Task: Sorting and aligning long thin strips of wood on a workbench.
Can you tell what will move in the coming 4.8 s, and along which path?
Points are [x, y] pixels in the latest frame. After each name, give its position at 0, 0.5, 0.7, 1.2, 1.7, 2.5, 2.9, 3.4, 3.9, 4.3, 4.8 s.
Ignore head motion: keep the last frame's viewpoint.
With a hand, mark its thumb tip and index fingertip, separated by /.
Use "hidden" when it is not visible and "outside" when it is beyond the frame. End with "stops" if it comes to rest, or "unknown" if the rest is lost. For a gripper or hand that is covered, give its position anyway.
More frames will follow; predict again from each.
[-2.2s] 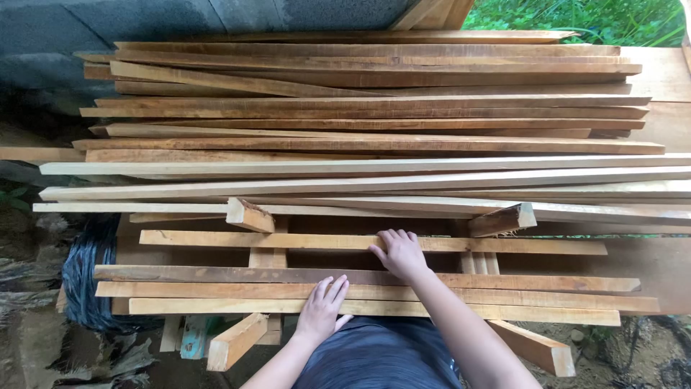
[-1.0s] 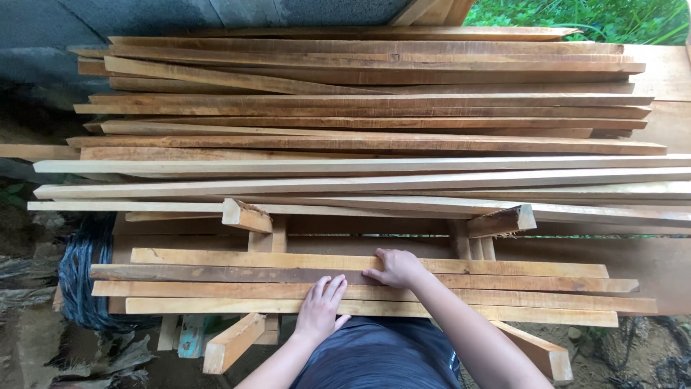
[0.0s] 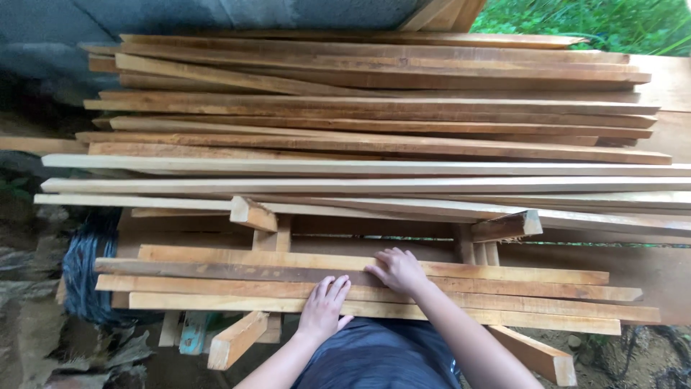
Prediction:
short golden-orange wood strip: [373, 264] [371, 265] [373, 266] [379, 266] [381, 265] [400, 264] stops
right hand: [367, 268]/[377, 256] [363, 269]/[382, 261] [356, 276]/[391, 269] [362, 275]/[394, 271] [365, 277]/[395, 268] [382, 275]/[410, 268] [381, 276]/[412, 269] [381, 280]/[408, 269] [381, 284]/[405, 265] [387, 281]/[409, 249] [382, 313]/[405, 260]

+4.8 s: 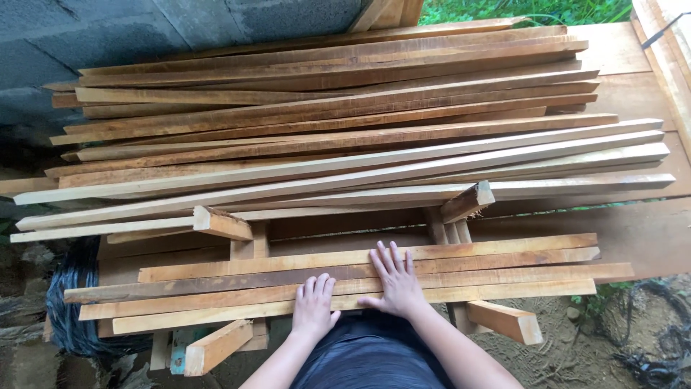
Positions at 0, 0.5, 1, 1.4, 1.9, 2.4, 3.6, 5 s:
short golden-orange wood strip: [367, 256] [367, 256] [366, 256] [365, 254] [380, 253] stops
dark brown wood strip: [334, 273] [334, 273] [334, 273] [334, 273] [347, 265] [352, 263] [345, 266] [354, 267]
left hand: [337, 313]/[329, 277] [337, 314]/[331, 252] [338, 277]/[321, 248] [336, 273]/[315, 253] [353, 270]/[331, 250] [353, 288]/[338, 243] [343, 285]/[336, 249] [345, 286]/[335, 245]
right hand: [357, 303]/[375, 249] [369, 314]/[376, 252] [354, 273]/[378, 251] [352, 270]/[377, 249] [372, 268]/[396, 249] [371, 284]/[383, 245] [375, 289]/[381, 251] [367, 305]/[349, 286]

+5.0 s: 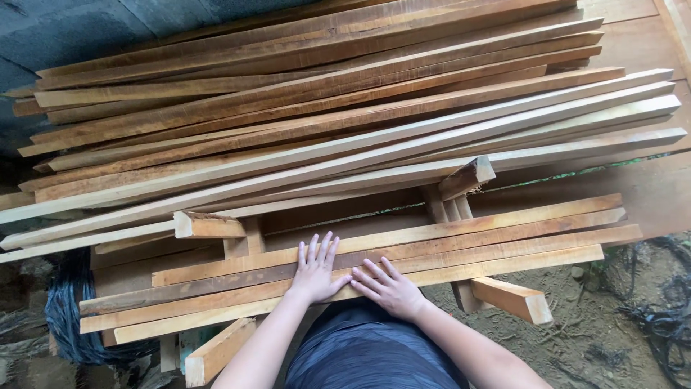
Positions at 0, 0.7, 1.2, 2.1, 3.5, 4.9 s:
short golden-orange wood strip: [387, 239] [385, 240] [384, 232] [381, 231] [378, 232] [373, 234]
reddish-orange wood strip: [364, 271] [361, 275] [361, 266] [360, 265] [349, 268] [345, 269]
pale yellow wood strip: [362, 287] [359, 290] [358, 282] [388, 275] stops
left hand: [349, 278]/[334, 237] [357, 276]/[335, 233] [368, 277]/[347, 228] [363, 277]/[346, 226] [362, 286]/[345, 228] [345, 296]/[343, 235]
right hand: [373, 297]/[352, 279] [419, 276]/[414, 283] [419, 260]/[410, 260] [427, 260]/[416, 260] [425, 260]/[418, 257] [390, 286]/[366, 232]

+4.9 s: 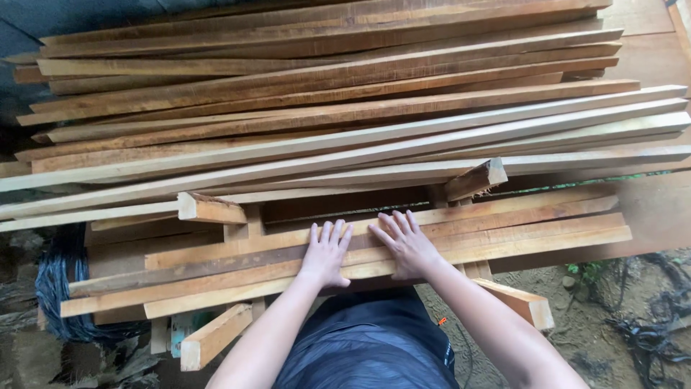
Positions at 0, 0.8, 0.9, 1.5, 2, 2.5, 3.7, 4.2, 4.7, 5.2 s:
dark brown wood strip: [347, 244] [341, 252] [342, 253] [337, 254] [343, 255] stops
reddish-orange wood strip: [348, 258] [341, 267] [341, 268] [336, 269] [341, 270] stops
pale yellow wood strip: [390, 267] [381, 278] [382, 279] [378, 279] [383, 281] [381, 282] [387, 281] stops
left hand: [346, 286]/[348, 224] [341, 294]/[341, 231] [351, 284]/[334, 228] [333, 246]/[306, 236] [339, 257]/[309, 229] [339, 249]/[311, 240] [346, 295]/[325, 237] [345, 296]/[324, 244] [345, 294]/[331, 252] [336, 298]/[333, 255]
right hand: [392, 277]/[371, 222] [385, 290]/[373, 228] [386, 291]/[373, 230] [387, 290]/[372, 229] [368, 277]/[378, 222] [364, 268]/[378, 227] [342, 237]/[370, 232] [354, 247]/[384, 237] [353, 247]/[391, 241] [352, 248]/[387, 242]

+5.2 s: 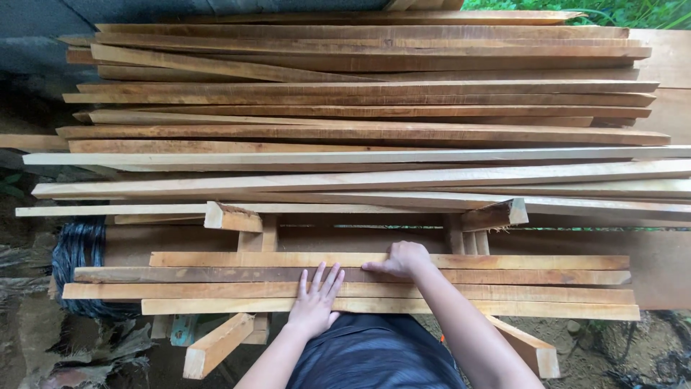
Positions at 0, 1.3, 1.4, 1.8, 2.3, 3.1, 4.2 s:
short golden-orange wood strip: [389, 260] [391, 261] [391, 261] [395, 260] [392, 263] [385, 243] [386, 255]
dark brown wood strip: [353, 274] [353, 274] [353, 274] [353, 274] [355, 277] [347, 258] [350, 272]
reddish-orange wood strip: [350, 290] [350, 290] [350, 290] [350, 290] [352, 292] [344, 273] [347, 287]
pale yellow wood strip: [391, 306] [391, 306] [391, 306] [391, 306] [393, 307] [384, 287] [388, 301]
left hand: [340, 315]/[342, 272] [347, 319]/[342, 273] [347, 318]/[343, 272] [346, 318]/[343, 272] [344, 322]/[340, 273] [340, 297]/[328, 255] [349, 276]/[328, 245]
right hand: [363, 269]/[397, 266] [363, 268]/[395, 263] [362, 267]/[395, 262] [363, 269]/[390, 247] [384, 324]/[390, 262] [382, 300]/[385, 249] [385, 265]/[403, 248]

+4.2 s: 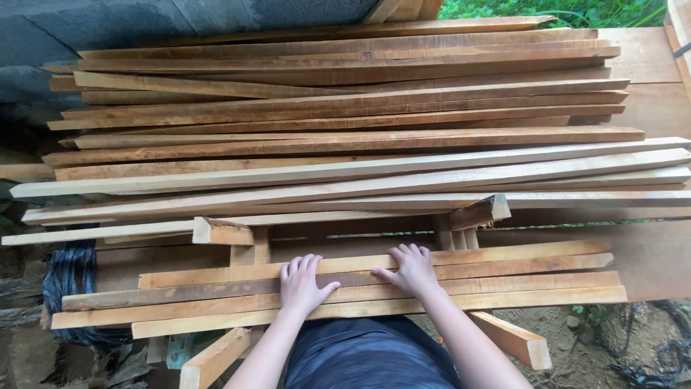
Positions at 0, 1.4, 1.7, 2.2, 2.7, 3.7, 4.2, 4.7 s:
long whitish wood strip: [352, 169] [322, 168] [311, 164] [357, 233] [357, 306] [369, 330] [389, 325] [385, 326]
left hand: [339, 285]/[317, 255] [288, 182]/[288, 162] [288, 180]/[280, 151] [278, 245]/[274, 219] [319, 310]/[314, 287] [328, 334]/[322, 306] [330, 331]/[330, 304] [345, 325]/[342, 304]
right hand: [373, 271]/[390, 254] [390, 173]/[398, 153] [412, 169]/[424, 143] [430, 232]/[442, 200] [393, 311]/[394, 287] [390, 330]/[389, 307] [394, 327]/[396, 303] [394, 324]/[397, 302]

